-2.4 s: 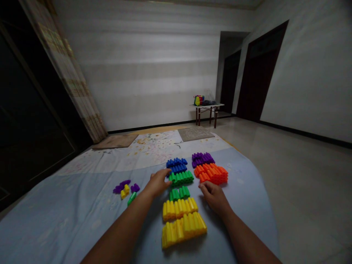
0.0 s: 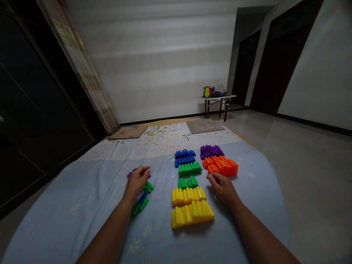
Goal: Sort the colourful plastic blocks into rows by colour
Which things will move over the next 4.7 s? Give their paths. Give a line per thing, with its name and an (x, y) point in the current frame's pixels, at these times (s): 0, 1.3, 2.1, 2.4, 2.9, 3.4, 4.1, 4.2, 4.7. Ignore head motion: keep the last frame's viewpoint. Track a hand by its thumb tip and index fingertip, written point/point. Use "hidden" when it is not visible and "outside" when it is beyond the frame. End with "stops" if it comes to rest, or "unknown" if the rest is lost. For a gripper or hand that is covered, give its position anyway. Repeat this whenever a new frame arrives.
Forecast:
purple plastic block: hidden hidden (166, 177) (169, 186) (166, 185) stops
right hand: (208, 177)/(208, 182) (206, 180)/(207, 185) (207, 177)/(207, 183) (207, 177)/(207, 184) (207, 178)/(207, 183) (178, 180)/(177, 179) (160, 188)/(165, 181) (161, 185)/(166, 178) (185, 187)/(187, 182)

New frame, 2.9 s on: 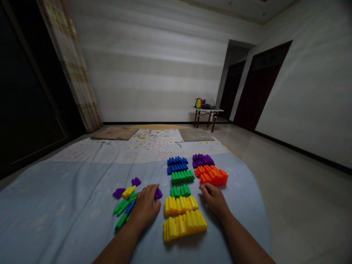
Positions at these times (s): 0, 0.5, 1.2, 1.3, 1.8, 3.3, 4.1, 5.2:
purple plastic block: (158, 194) (158, 194) (154, 190) (155, 189) (147, 190) stops
blue plastic block: (130, 208) (130, 208) (130, 208) (130, 208) (130, 208) (130, 208) (130, 208) (157, 190)
green plastic block: (122, 221) (122, 221) (122, 221) (122, 221) (122, 221) (122, 221) (122, 221) (164, 185)
left hand: (155, 202)/(160, 187) (152, 194)/(153, 182) (150, 185)/(152, 181) (150, 185)/(152, 181) (151, 185)/(153, 181) (143, 179)/(148, 177) (109, 185)/(115, 182) (158, 195)/(160, 191)
right hand: (201, 187)/(200, 193) (174, 188)/(172, 188) (153, 197)/(158, 189) (154, 193)/(159, 186) (181, 196)/(182, 191) (193, 214)/(188, 201) (124, 235)/(125, 214) (165, 182)/(165, 188)

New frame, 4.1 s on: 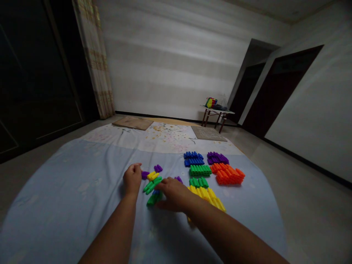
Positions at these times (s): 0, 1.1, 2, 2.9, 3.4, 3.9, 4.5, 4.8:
blue plastic block: (157, 193) (180, 176) (177, 180) (175, 178) (175, 177) (182, 177) (176, 173) (182, 174)
green plastic block: (152, 200) (190, 172) (212, 173) (207, 167) stops
left hand: (138, 166)/(142, 164) (185, 180)/(185, 177) (183, 182)/(181, 180) (178, 179)/(178, 177) (179, 178)/(178, 176) (186, 177)/(184, 177) (180, 174)/(178, 173) (186, 176)/(183, 174)
right hand: (157, 207)/(155, 191) (193, 170)/(190, 175) (216, 176)/(212, 172) (208, 170)/(205, 167) (213, 171)/(210, 169) (220, 184)/(217, 182) stops

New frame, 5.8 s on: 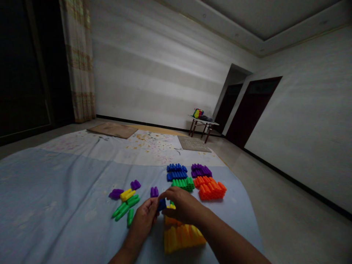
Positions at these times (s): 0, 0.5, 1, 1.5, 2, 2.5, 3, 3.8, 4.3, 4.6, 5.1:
purple plastic block: (155, 192) (155, 192) (155, 192) (155, 192) (155, 192) (155, 192) (153, 193) (180, 180) (209, 164) (205, 167) (201, 167)
blue plastic block: (162, 205) (161, 206) (186, 171) (184, 174) stops
left hand: (161, 198)/(162, 205) (160, 198)/(161, 201) (157, 201)/(161, 203) (157, 201)/(161, 204) (156, 202)/(162, 205) (158, 202)/(161, 214) (159, 202)/(158, 215) (160, 202)/(158, 214) (162, 201)/(158, 213) (159, 203)/(157, 216) (158, 203)/(158, 211)
right hand: (164, 214)/(158, 201) (169, 211)/(159, 200) (187, 173)/(187, 168) (185, 172)/(185, 169) (184, 175)/(185, 173) (161, 189)/(159, 184) (155, 201)/(150, 192) (181, 190)/(177, 175) (209, 169)/(207, 160) (206, 172)/(202, 165) (203, 174)/(199, 169)

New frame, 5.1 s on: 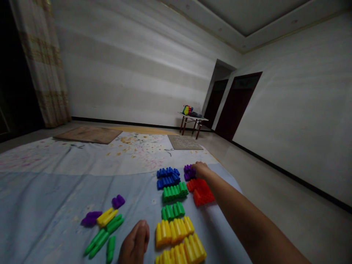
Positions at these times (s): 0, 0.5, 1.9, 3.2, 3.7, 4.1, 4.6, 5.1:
yellow plastic block: (107, 216) (107, 216) (110, 218) (198, 216) (199, 216) (198, 212) (190, 217) (190, 219)
left hand: (146, 226)/(147, 233) (148, 226)/(148, 243) (149, 232)/(155, 223) (151, 230)/(155, 224) stops
right hand: (197, 176)/(192, 171) (189, 177)/(184, 173) (109, 225)/(105, 220) (203, 228)/(203, 218) (208, 224)/(192, 212) (206, 222)/(194, 206) (198, 228)/(186, 210) (197, 231)/(187, 210)

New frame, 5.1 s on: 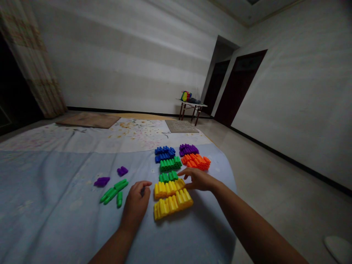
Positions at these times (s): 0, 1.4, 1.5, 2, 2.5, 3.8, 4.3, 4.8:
green plastic block: (108, 195) (108, 195) (108, 195) (108, 195) (108, 195) (104, 196) (117, 175) (184, 173)
left hand: (148, 187)/(151, 185) (148, 188)/(152, 186) (148, 188)/(152, 185) (148, 188)/(152, 186) (148, 188)/(152, 186) (147, 192)/(151, 188) (143, 193)/(149, 191) (147, 190)/(150, 188)
right hand: (185, 189)/(178, 175) (185, 188)/(178, 180) (184, 188)/(178, 178) (184, 188)/(178, 179) (185, 188)/(178, 178) (110, 202)/(106, 200) (114, 182)/(114, 173) (182, 171)/(184, 169)

